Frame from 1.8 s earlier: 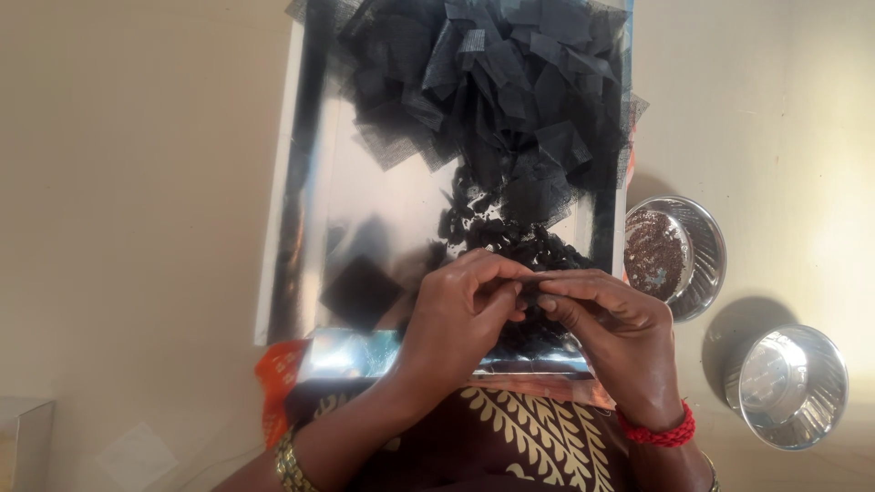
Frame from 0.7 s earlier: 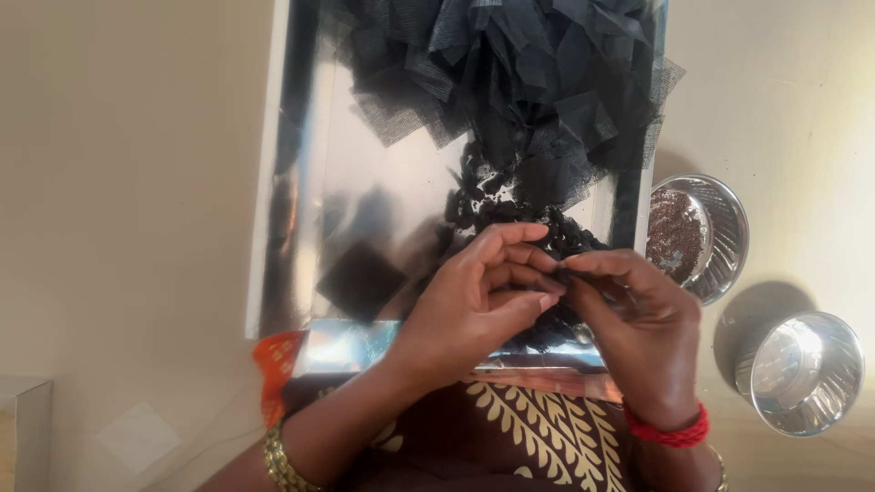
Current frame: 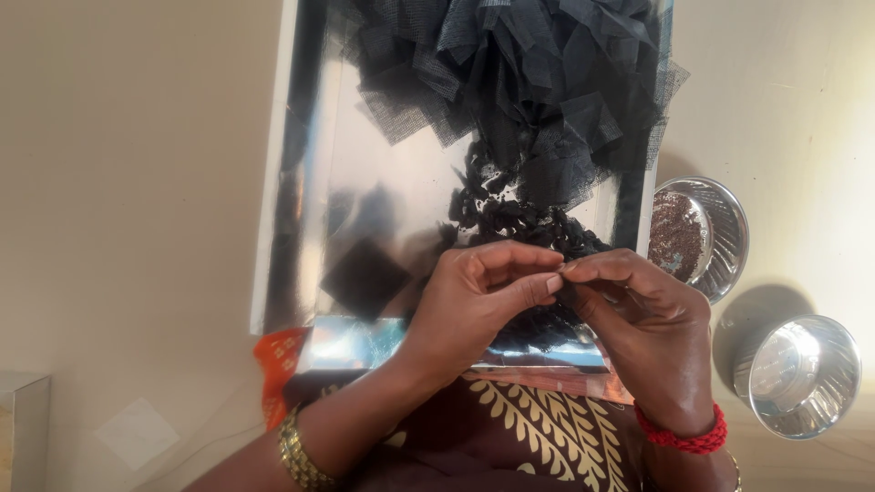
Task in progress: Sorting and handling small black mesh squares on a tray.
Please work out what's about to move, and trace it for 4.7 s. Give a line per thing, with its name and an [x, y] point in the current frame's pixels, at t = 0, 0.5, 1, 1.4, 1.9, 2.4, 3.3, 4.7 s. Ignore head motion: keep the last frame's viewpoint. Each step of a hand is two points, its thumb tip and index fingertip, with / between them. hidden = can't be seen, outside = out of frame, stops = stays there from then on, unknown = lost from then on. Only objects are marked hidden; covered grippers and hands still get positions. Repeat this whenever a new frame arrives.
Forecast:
small folded black mesh bundle: [563, 275] [558, 273] [543, 277] [556, 281] [543, 291] [568, 299] [579, 305] [540, 286]
left hand: [549, 283]/[559, 257] [545, 279]/[553, 267] [534, 275]/[542, 263] [543, 289]/[553, 274] [534, 287]/[538, 274] [553, 311]/[555, 300] [563, 315]/[562, 309] [543, 294]/[533, 280]
right hand: [573, 294]/[573, 272] [573, 289]/[568, 271] [553, 296]/[550, 274] [573, 279]/[572, 265] [562, 321]/[548, 282] [585, 296]/[586, 282] [594, 298]/[584, 264] [553, 327]/[534, 258]

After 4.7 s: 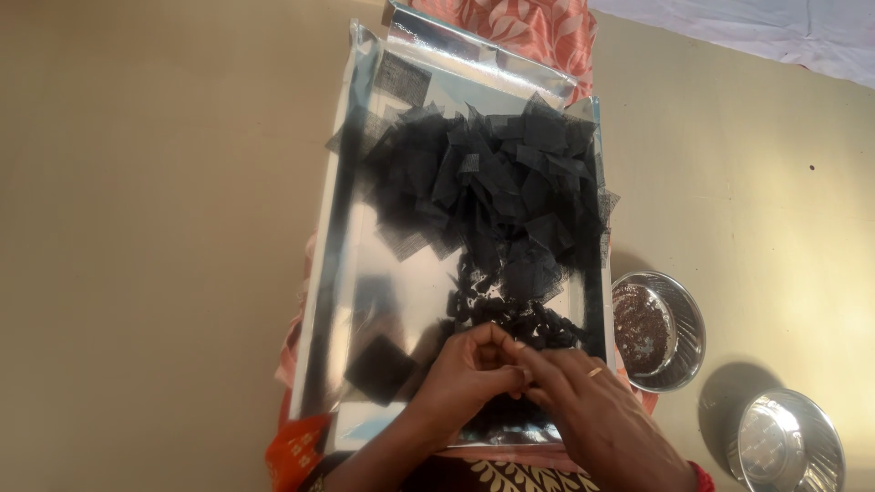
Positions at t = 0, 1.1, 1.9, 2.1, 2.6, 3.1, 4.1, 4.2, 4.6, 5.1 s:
black mesh square: hidden hidden [522, 316] [510, 318] [511, 345] [525, 329] [510, 343] [510, 338] [526, 337] [526, 334]
black mesh square: hidden hidden hidden hidden [472, 325] [473, 319] [469, 234] stops
left hand: [525, 370]/[515, 359] [513, 368]/[521, 351] [527, 352]/[507, 292] [497, 322]/[507, 321] [457, 299]/[476, 308] [447, 299]/[476, 304] [435, 289]/[425, 246] [437, 294]/[430, 253] [511, 339]/[508, 317] [473, 309]/[491, 313]
right hand: [537, 400]/[512, 339] [503, 271]/[488, 240] [549, 302]/[544, 290] [531, 318]/[524, 301] [525, 349]/[518, 310] [542, 319]/[529, 297] [527, 334]/[524, 314] [532, 329]/[533, 311] [535, 333]/[542, 313] [558, 323]/[553, 307]

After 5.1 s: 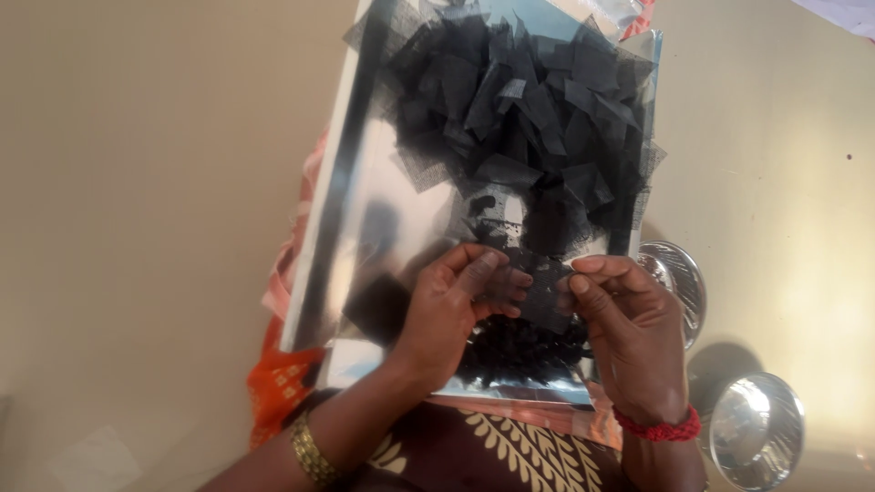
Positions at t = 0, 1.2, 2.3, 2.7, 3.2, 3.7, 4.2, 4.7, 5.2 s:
black mesh square: [545, 291] [502, 218] [557, 278] [561, 271] [569, 284] [566, 294] [558, 289] stops
black mesh square: [500, 277] [396, 184] stops
black mesh square: hidden [456, 226] [431, 233] stops
left hand: [490, 258]/[509, 265] [469, 250]/[490, 229] [530, 280]/[528, 246] [509, 273]/[522, 277] [551, 293]/[536, 232] [543, 294]/[553, 283] [529, 286]/[548, 271] stops
right hand: [583, 283]/[579, 265] [508, 223]/[495, 199] [592, 274]/[586, 255] [611, 267]/[607, 248] [593, 290]/[598, 260] [585, 291]/[600, 256] [651, 296]/[653, 281] [627, 303]/[628, 298] [638, 300]/[636, 292]

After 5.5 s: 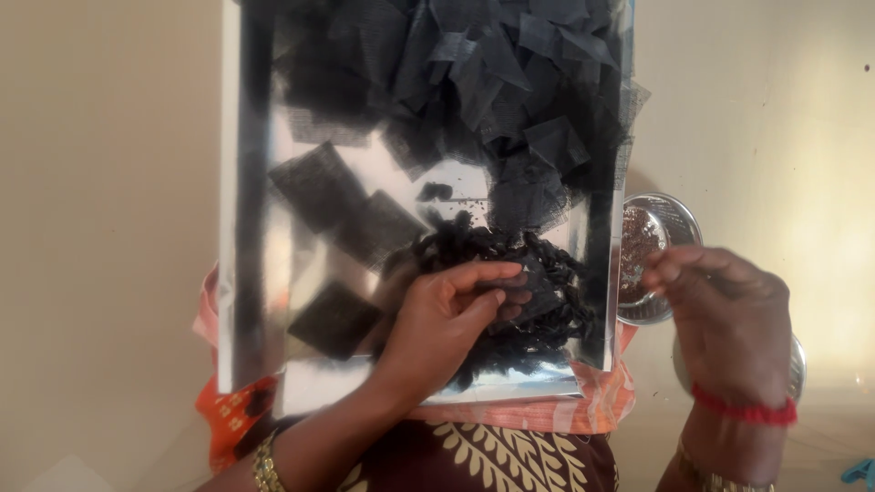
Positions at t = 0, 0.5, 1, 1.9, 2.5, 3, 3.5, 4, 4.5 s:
black mesh square: [526, 291] [501, 299] [502, 302] [506, 298] [513, 297] [517, 295] [509, 302] [518, 301] [511, 303]
left hand: [500, 293]/[520, 267] [495, 298]/[517, 269] [495, 298]/[518, 277] [499, 295]/[520, 277] [492, 294]/[513, 278] [494, 295]/[514, 276] [498, 297]/[518, 278] stops
right hand: [671, 269]/[670, 257] [531, 303]/[521, 281] [533, 306]/[525, 277] [527, 333]/[524, 285] [605, 276]/[615, 277] [651, 271]/[648, 263] [538, 308]/[538, 290] [682, 281]/[690, 273] [534, 343]/[529, 296]

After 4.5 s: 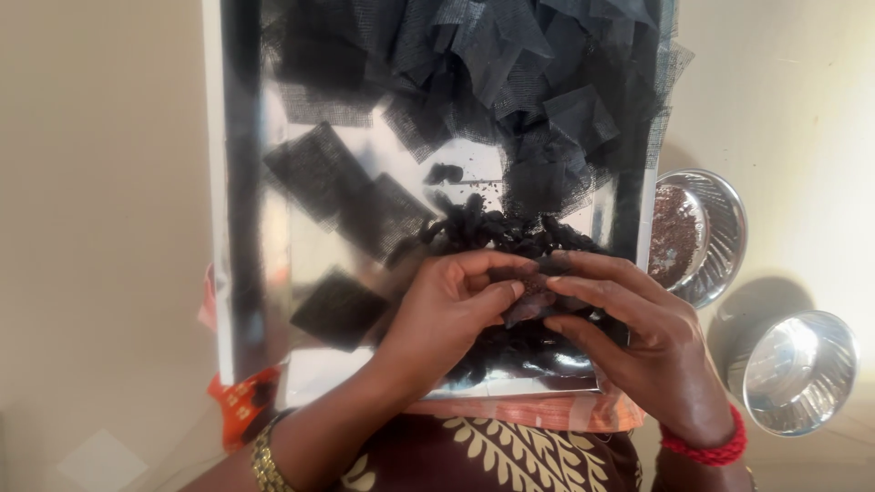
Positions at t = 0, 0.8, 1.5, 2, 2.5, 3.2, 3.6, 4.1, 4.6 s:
black mesh square: [530, 292] [530, 291] [526, 285] [530, 298] [567, 290] [549, 308] [546, 324] [549, 349] [548, 344]
left hand: [516, 287]/[535, 272] [513, 293]/[521, 280] [516, 296]/[515, 286] [527, 301]/[521, 294] [537, 296]/[546, 268] [531, 315]/[544, 287] [532, 331]/[545, 303] [534, 355]/[537, 334] [540, 365]/[540, 347]
right hand: [555, 335]/[551, 285] [553, 309]/[550, 289] [534, 317]/[533, 300] [542, 318]/[544, 304] [586, 299]/[592, 269] [565, 321]/[556, 296] [569, 353]/[553, 313] [564, 372]/[559, 348] [562, 343]/[553, 333]

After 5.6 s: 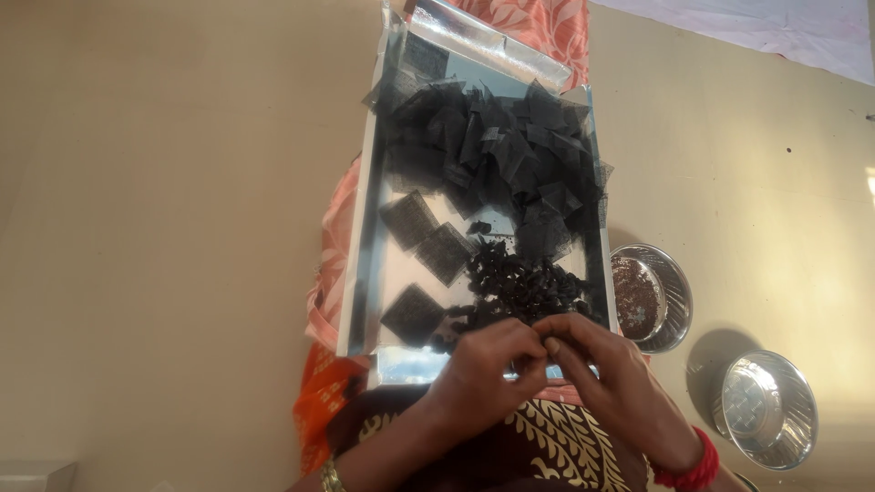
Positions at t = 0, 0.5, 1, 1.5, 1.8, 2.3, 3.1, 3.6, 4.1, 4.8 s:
black mesh square: [544, 350] [551, 368] [537, 381] [536, 378] [546, 389] [531, 369] [542, 376] [539, 382] [537, 327] hidden
left hand: [546, 366]/[539, 362] [539, 379]/[540, 374] [526, 393]/[529, 391] [529, 393]/[533, 388] [532, 410]/[543, 387] [523, 374]/[526, 368] [536, 393]/[539, 383] [533, 401]/[529, 397] [529, 355]/[530, 326] [484, 290]/[481, 291]
right hand: [553, 348]/[539, 342] [550, 375]/[538, 343] [560, 371]/[546, 333] [544, 383]/[529, 348] [558, 373]/[531, 353] [536, 394]/[524, 338] [550, 378]/[540, 351] [545, 396]/[527, 350] [547, 341]/[540, 300] [623, 274]/[627, 250]

